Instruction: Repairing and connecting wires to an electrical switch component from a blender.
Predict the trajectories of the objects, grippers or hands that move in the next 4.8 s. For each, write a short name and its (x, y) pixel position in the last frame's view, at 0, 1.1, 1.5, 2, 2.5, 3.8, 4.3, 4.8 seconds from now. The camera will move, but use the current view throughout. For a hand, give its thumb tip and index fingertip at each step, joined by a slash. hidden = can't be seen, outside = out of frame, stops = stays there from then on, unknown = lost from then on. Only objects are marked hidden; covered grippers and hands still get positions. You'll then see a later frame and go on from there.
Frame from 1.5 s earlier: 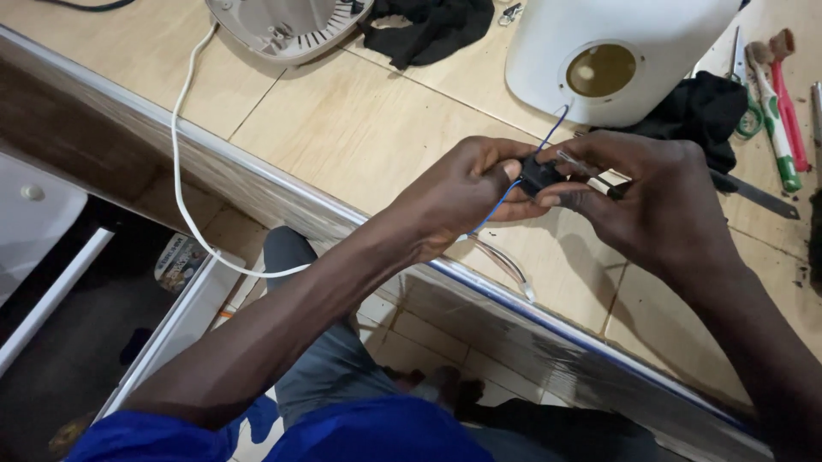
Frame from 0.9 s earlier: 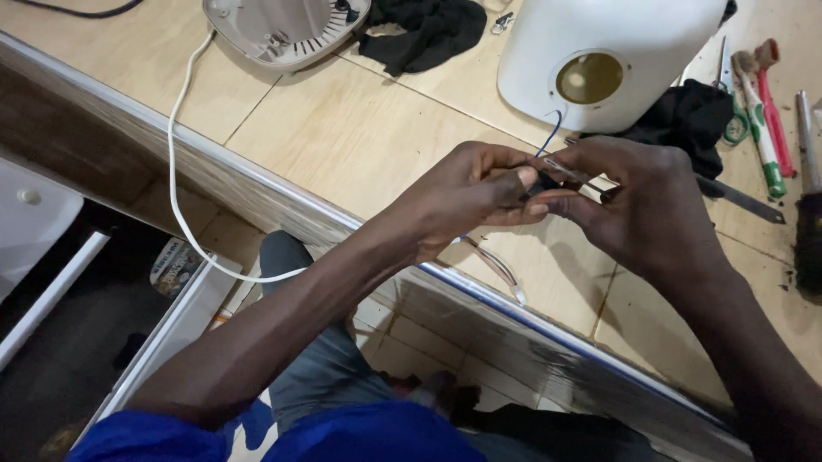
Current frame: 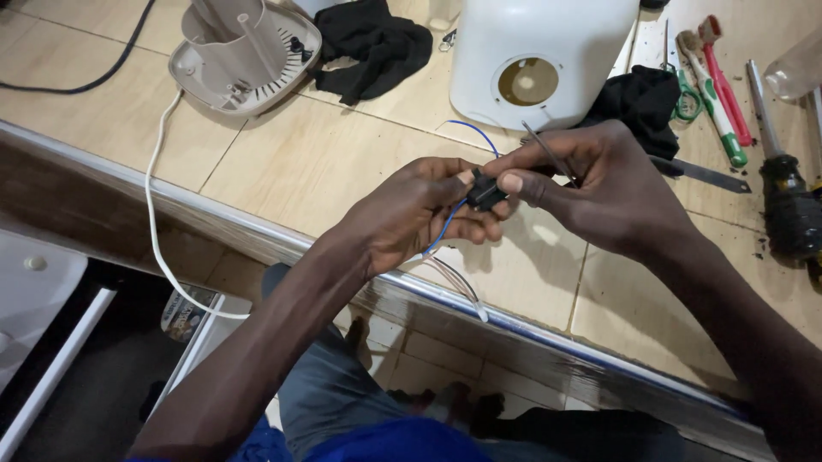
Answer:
black switch body with blue wires: (483, 191) (481, 188) (482, 191) (477, 176) (492, 165) (489, 165) (489, 175) (487, 176)
thin metal tweezers: (550, 153) (534, 167) (523, 175) (525, 185) (562, 143) (533, 164) (562, 142) (562, 148)
white power cord: (157, 250) (152, 242) (160, 239) (164, 224) (165, 220) (149, 256) stops
left hand: (479, 170)/(507, 187) (472, 165)/(484, 168) (470, 174)/(491, 165) (467, 170)/(481, 157) (478, 168)/(485, 146) (481, 163)/(477, 162) (486, 193)/(486, 168) (479, 177)/(493, 160)
right hand: (498, 180)/(483, 173) (487, 190)/(503, 209) (490, 194)/(516, 197) (469, 206)/(495, 170) (497, 188)/(506, 144) (503, 175)/(512, 169) (512, 171)/(528, 164) (512, 178)/(524, 164)

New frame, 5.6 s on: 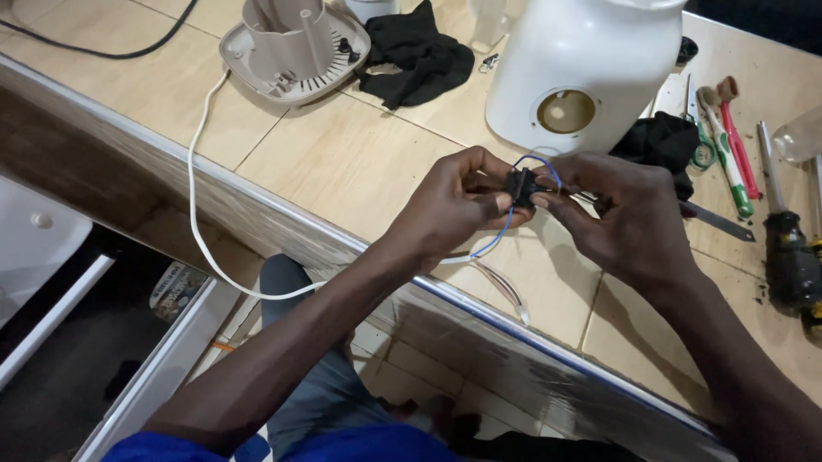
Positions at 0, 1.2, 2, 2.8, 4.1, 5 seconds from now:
thin metal tweezers: (575, 195) hidden hidden hidden (599, 194) hidden
left hand: (509, 199)/(509, 188) (518, 205)/(522, 173) (519, 218)/(528, 178) (517, 217)/(527, 173) (518, 221)/(524, 180) (492, 205)/(526, 186)
right hand: (536, 198)/(541, 179) (533, 198)/(541, 202) (538, 202)/(555, 214) (538, 204)/(544, 202) (528, 214)/(539, 184) (526, 223)/(535, 184)

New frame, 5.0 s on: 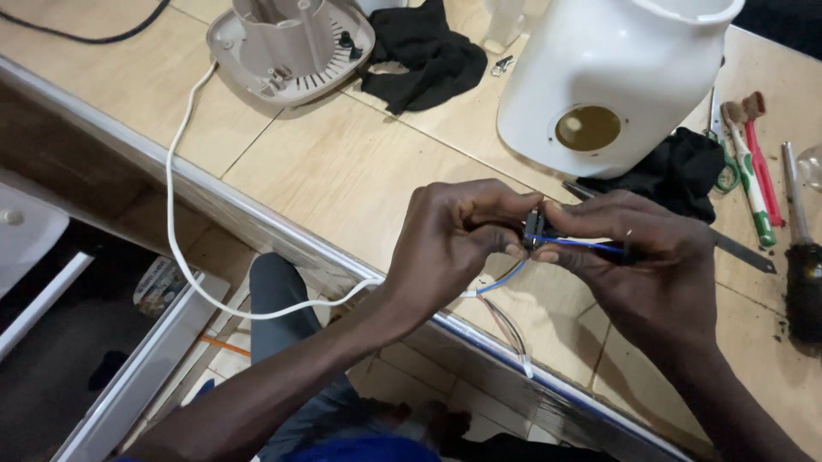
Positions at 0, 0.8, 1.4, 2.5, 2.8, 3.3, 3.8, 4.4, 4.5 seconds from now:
black switch body with blue wires: (532, 228) (534, 219) (535, 228) (537, 223) (538, 239) (558, 270) (557, 269) (552, 262) (552, 254)
thin metal tweezers: hidden hidden hidden hidden hidden (641, 216) (657, 226) (637, 215) (644, 214)
white power cord: (175, 252) (174, 244) (171, 245) (163, 244) (160, 257) (176, 262) (188, 254) (219, 236) (217, 237)
left hand: (504, 232)/(543, 214) (529, 245)/(544, 208) (522, 249)/(544, 202) (527, 248)/(539, 211) (533, 251)/(530, 223) (553, 266)/(587, 281) (560, 271)/(570, 258) (539, 252)/(560, 249) (550, 257)/(557, 239)
right hand: (540, 253)/(552, 211) (539, 241)/(544, 223) (531, 253)/(551, 225) (538, 239)/(548, 223) (543, 262)/(540, 229) (562, 283)/(589, 241) (577, 293)/(570, 244) (558, 301)/(553, 229) (555, 290)/(548, 222)

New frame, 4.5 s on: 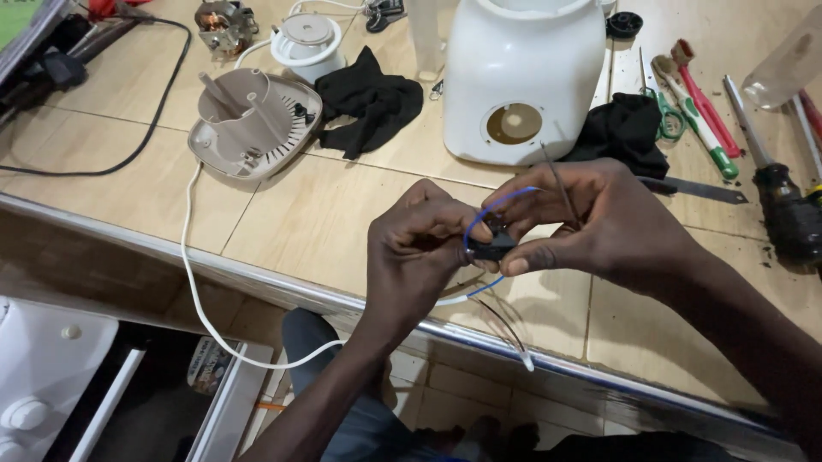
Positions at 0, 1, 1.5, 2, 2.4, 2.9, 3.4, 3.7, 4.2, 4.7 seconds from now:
black switch body with blue wires: (491, 241) (484, 209) (477, 215) (478, 227) (480, 223) (473, 226) (475, 209) (476, 201) (481, 196) (474, 203)
black square switch cover: hidden (495, 207) (488, 211) (490, 223) (489, 217) (481, 221) (485, 204) (488, 194) (491, 187) (517, 177)
thin metal tweezers: (560, 185) hidden hidden hidden (577, 241) (569, 273) (575, 241) (561, 221) (561, 219) hidden
white power cord: (195, 298) (207, 298) (200, 305) (195, 306) (176, 328) (173, 327) (188, 318) (189, 319) (191, 322) (190, 328)
left hand: (488, 244)/(484, 228) (497, 234)/(468, 177) (490, 236)/(481, 189) (482, 237)/(473, 197) (487, 236)/(470, 183) (466, 236)/(467, 197) (490, 231)/(469, 174) (484, 221)/(470, 172) (481, 220)/(471, 164) (472, 222)/(470, 168)
right hand: (504, 272)/(486, 215) (504, 233)/(513, 220) (503, 238)/(500, 224) (505, 239)/(500, 236) (505, 234)/(502, 227) (508, 234)/(503, 238) (516, 226)/(501, 216) (509, 222)/(512, 208) (502, 217)/(505, 205) (531, 207)/(532, 191)

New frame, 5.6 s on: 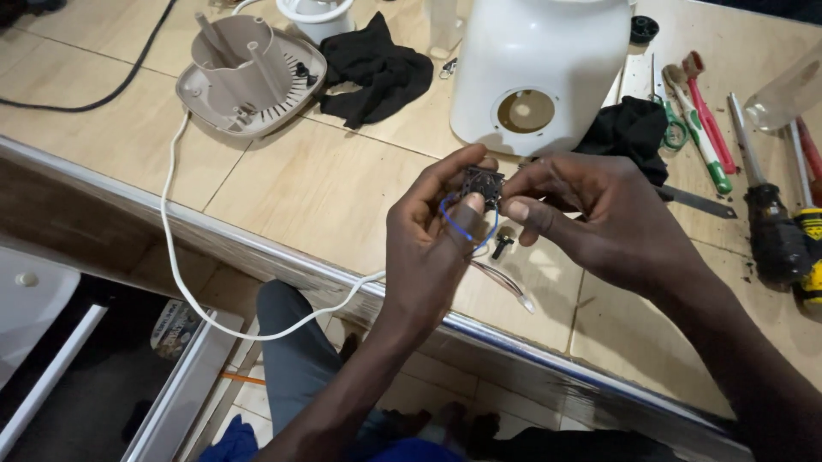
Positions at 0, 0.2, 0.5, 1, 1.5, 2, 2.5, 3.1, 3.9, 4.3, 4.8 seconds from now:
black switch body with blue wires: (482, 187) (489, 192) (491, 190) (487, 183) (493, 182) (481, 178) (486, 191) (486, 192) (469, 192) (445, 193) (454, 201)
thin metal tweezers: hidden (571, 181) (573, 180) hidden hidden hidden (567, 186) (544, 193) (563, 201) (572, 205) (548, 184)
left hand: (478, 197)/(483, 150) (482, 205)/(491, 158) (485, 203)/(493, 154) (484, 205)/(491, 144) (490, 209)/(497, 150) (479, 203)/(480, 146) (485, 216)/(491, 164) (481, 214)/(494, 165) (459, 195)/(468, 158) (434, 196)/(438, 172) (444, 202)/(440, 183)
right hand: (506, 212)/(502, 206) (501, 211)/(513, 209) (503, 208)/(520, 177) (504, 201)/(501, 178) (513, 192)/(511, 180) (508, 212)/(514, 185) (503, 211)/(499, 187) (508, 221)/(494, 208) (514, 210)/(509, 187) (528, 221)/(516, 209) (525, 210)/(515, 180)

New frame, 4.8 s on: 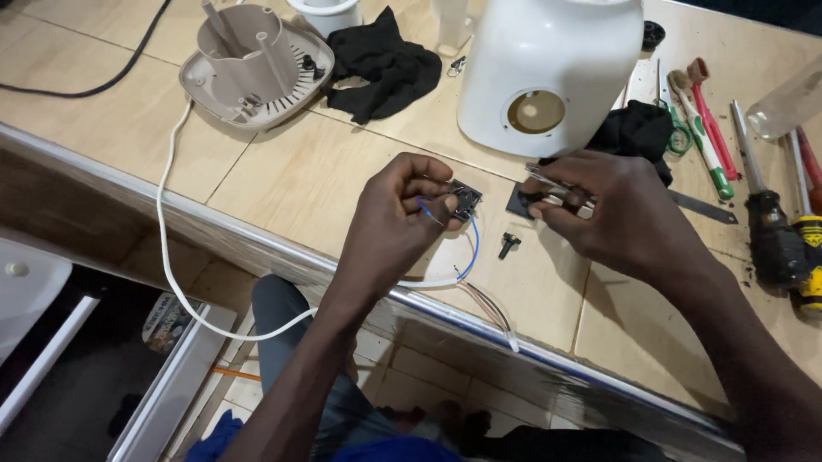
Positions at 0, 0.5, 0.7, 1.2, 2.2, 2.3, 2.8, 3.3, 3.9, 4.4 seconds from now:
black square switch cover: (520, 200) (543, 181) (529, 187) (529, 192) (529, 203) (530, 204) (536, 206) (547, 259) (571, 300) (560, 184)
small black switch rotor shaft: (509, 245) (509, 245) (509, 245) (504, 249) (519, 209) (521, 205) (513, 216) stops
thin metal tweezers: (557, 186) (610, 175) (583, 195) (520, 241) (557, 178) (570, 182) (555, 193) (594, 169) (569, 257) (620, 165)
right hand: (533, 211)/(525, 180) (566, 196)/(547, 181) (541, 197)/(539, 185) (505, 262)/(492, 246) (547, 195)/(547, 187) (529, 212)/(529, 203) (539, 227)/(520, 188) (565, 179)/(556, 183) (582, 325)/(563, 288) (571, 179)/(555, 170)

